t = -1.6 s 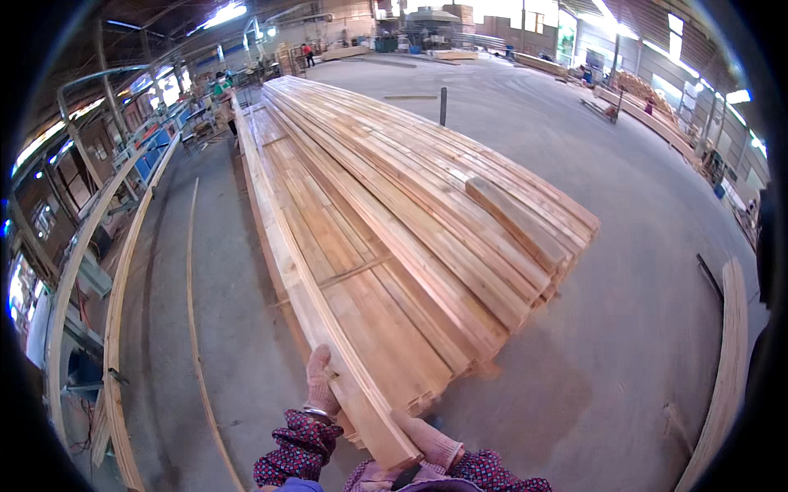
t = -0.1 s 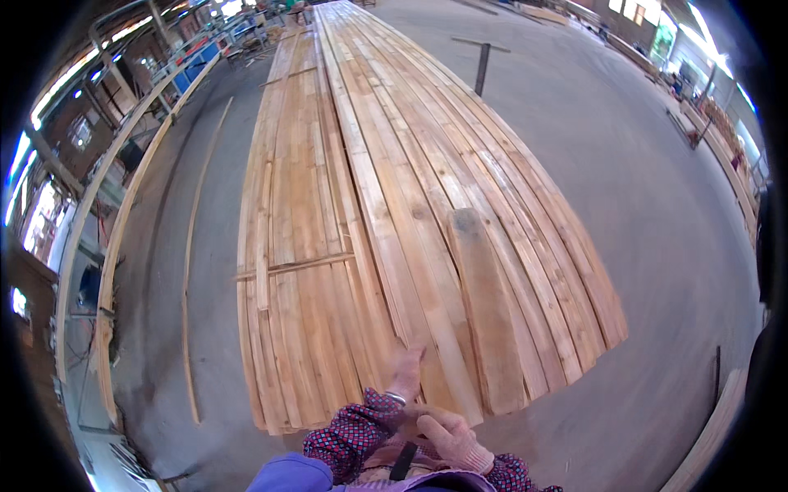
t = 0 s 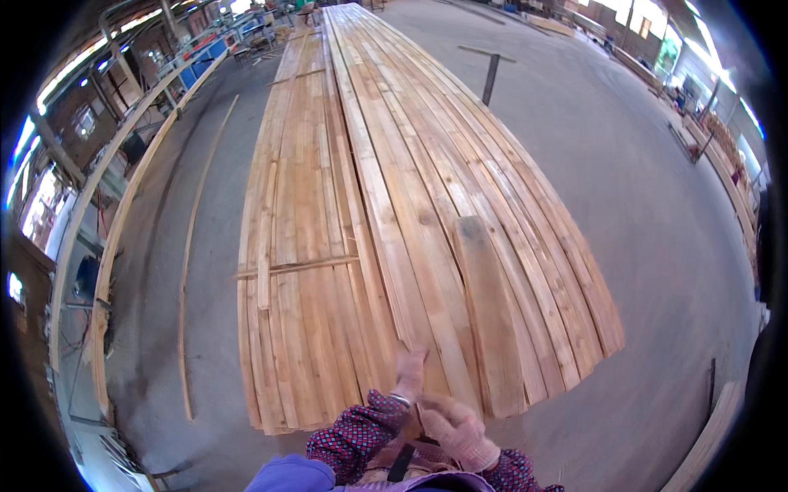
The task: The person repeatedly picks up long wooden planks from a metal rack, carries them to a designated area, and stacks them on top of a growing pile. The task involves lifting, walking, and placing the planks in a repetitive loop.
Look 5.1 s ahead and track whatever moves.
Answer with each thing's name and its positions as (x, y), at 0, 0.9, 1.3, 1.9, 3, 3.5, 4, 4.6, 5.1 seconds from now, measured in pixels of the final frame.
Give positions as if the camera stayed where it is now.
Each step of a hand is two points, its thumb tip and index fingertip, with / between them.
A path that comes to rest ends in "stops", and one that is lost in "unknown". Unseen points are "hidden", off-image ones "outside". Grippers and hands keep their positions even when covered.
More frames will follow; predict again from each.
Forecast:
bundle of long wooden planks: (387, 252) (306, 282) hidden hidden hidden hidden hidden hidden hidden
bundle of long wooden planks: (123, 215) (123, 215) (123, 215) (123, 215) (123, 215) (112, 299) (115, 294) (99, 290) (78, 296)
left hand: (423, 347)/(426, 344) (413, 416)/(420, 404) (296, 465)/(290, 453) (184, 479)/(182, 475) (107, 405)/(111, 404) (113, 364)/(122, 367) unknown
right hand: (431, 414)/(423, 403) (348, 447)/(342, 441) (261, 458)/(264, 464) (163, 456)/(169, 460) (124, 404)/(131, 406) (123, 398)/(128, 402) (115, 404)/(120, 407) (101, 394)/(106, 395) (91, 384)/(97, 387)

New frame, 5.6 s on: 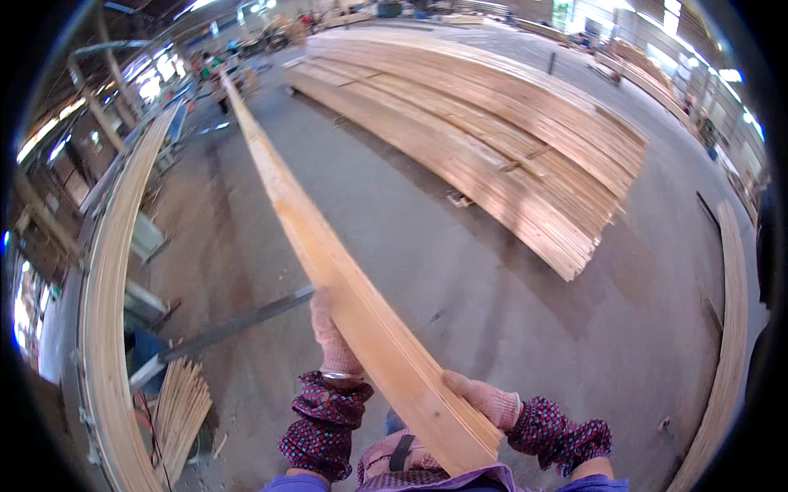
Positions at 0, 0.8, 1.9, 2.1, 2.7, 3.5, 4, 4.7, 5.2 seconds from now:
bundle of long wooden planks: (326, 264) (506, 176) (589, 123) (594, 119) (585, 134) (578, 139) (570, 131) (573, 133) (582, 146)
left hand: (319, 293)/(344, 283) (516, 194)/(516, 201) (602, 136)/(599, 140) (604, 131)/(601, 134) (594, 153)/(590, 159) (603, 175)/(604, 179) (616, 180)/(608, 190) (618, 178)/(615, 186) (639, 192)/(629, 196)
right hand: (445, 376)/(422, 394) (603, 257)/(594, 268) (652, 181)/(646, 176) (652, 172)/(650, 170) (639, 186)/(634, 188) (632, 214)/(627, 215) (629, 214)/(625, 215) (627, 214)/(625, 216) (632, 206)/(631, 212)

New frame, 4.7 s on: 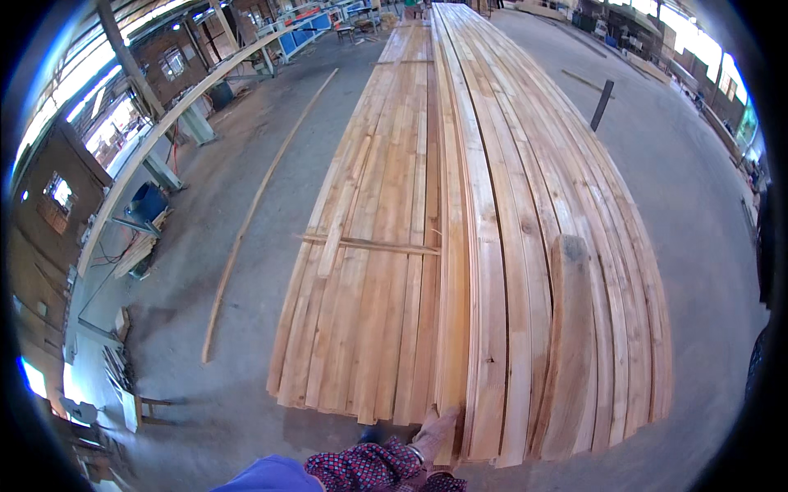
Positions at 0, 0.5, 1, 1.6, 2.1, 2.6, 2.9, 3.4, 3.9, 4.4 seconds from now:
bundle of long wooden planks: (454, 258) (432, 294) (432, 294) (432, 294) (432, 294) (432, 294) (432, 294) (432, 294) (432, 294) hidden
short thick wooden block: (566, 344) (566, 344) (566, 344) (559, 298) (390, 270) (347, 265) (422, 312) (506, 296) (464, 324) hidden
left hand: (454, 408)/(452, 407) (404, 466)/(407, 446) (206, 472)/(218, 474) (418, 447)/(424, 441) (468, 461)/(472, 455) (487, 459)/(490, 452) (483, 461)/(484, 453) (352, 434)/(352, 426) (251, 421)/(252, 411) (181, 397)/(185, 403)
right hand: (421, 451)/(430, 450) (419, 457)/(413, 458) (569, 386)/(604, 366) (560, 293)/(586, 262) (417, 270)/(415, 259) (390, 273)/(388, 257) (449, 324)/(447, 311) (534, 332)/(562, 296) (314, 362)/(333, 350) (239, 352)/(255, 344)

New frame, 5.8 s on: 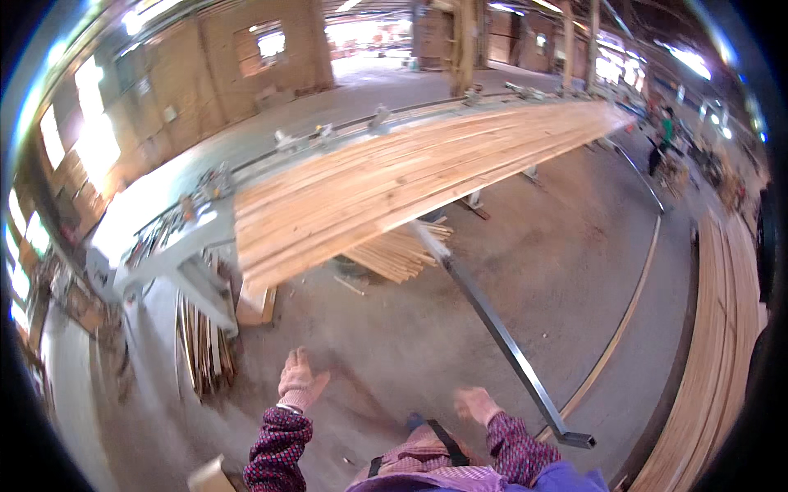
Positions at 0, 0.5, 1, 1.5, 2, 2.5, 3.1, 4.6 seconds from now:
bundle of long wooden planks: (425, 199) (425, 199) (437, 194) (436, 185) (431, 188) (431, 202) (424, 196) (414, 216)
left hand: (326, 375)/(296, 348) (287, 290)/(296, 274) (296, 284)/(304, 266) (299, 281)/(310, 278) (297, 267)/(308, 256) (298, 264)/(305, 243) (306, 270)/(313, 263) (334, 259)/(352, 284)
right hand: (457, 396)/(452, 398) (364, 272)/(362, 280) (360, 254)/(359, 259) (357, 253)/(355, 260) (349, 245)/(355, 255) (352, 252)/(359, 259) (354, 251)/(363, 258) (296, 302)/(330, 317)

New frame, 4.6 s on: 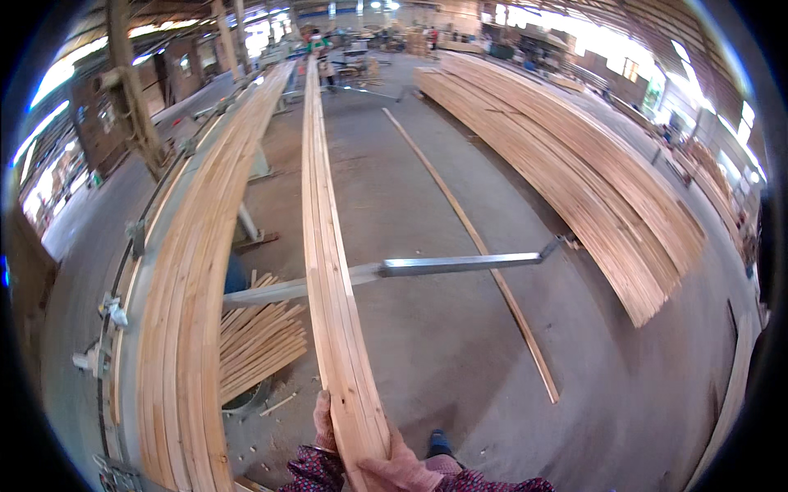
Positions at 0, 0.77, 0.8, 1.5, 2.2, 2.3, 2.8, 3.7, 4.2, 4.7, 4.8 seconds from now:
bundle of long wooden planks: (326, 271) (516, 228) (527, 228) (612, 217) (647, 217) (651, 213) (664, 204) (660, 210) (665, 207) (661, 215) (660, 214)
left hand: (321, 393)/(353, 385) (584, 268)/(580, 279) (594, 265)/(589, 277) (647, 240)/(643, 250) (666, 238)/(664, 243) (669, 236)/(667, 242) (679, 227)/(676, 229) (682, 233)/(674, 240) (679, 242)/(672, 247) (683, 234)/(671, 242) (682, 235)/(670, 243)
right hand: (362, 457)/(381, 423) (607, 322)/(588, 332) (615, 317)/(597, 327) (668, 286)/(656, 291) (686, 269)/(680, 269) (688, 268)/(683, 266) (697, 253)/(692, 253) (701, 265)/(699, 268) (694, 263)/(694, 268) (701, 253)/(702, 255) (694, 251)/(693, 250)

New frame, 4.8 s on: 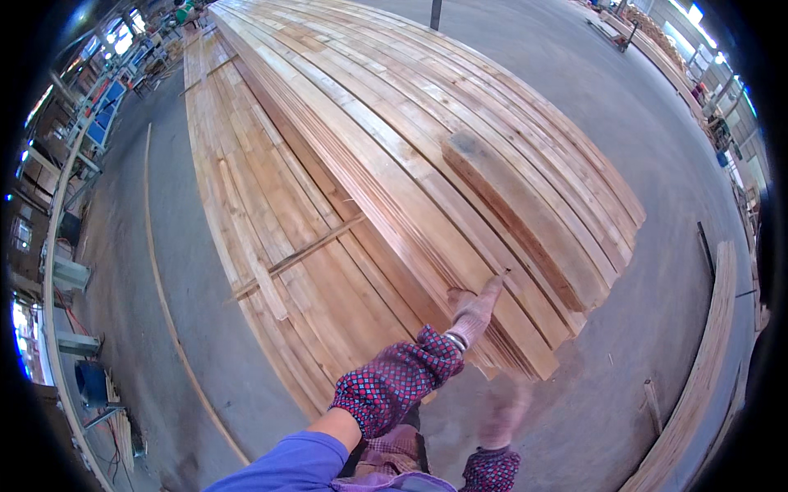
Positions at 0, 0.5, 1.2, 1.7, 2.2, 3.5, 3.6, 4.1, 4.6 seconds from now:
bundle of long wooden planks: (400, 215) (413, 219) (359, 192) (359, 192) hidden hidden hidden hidden hidden
left hand: (498, 281)/(456, 289) (501, 278)/(462, 292) (413, 370)/(415, 353) (293, 490)/(287, 483) outside (134, 485)/(135, 489) (126, 482)/(123, 487) (123, 484)/(116, 480) (122, 480)/(118, 476)
right hand: (486, 392)/(497, 375) (462, 359)/(462, 349) (462, 343)/(471, 337) (388, 433)/(404, 424) (257, 461)/(266, 451) (141, 445)/(146, 441) (136, 442)/(141, 438) (112, 455)/(116, 453) (106, 460)/(112, 463)

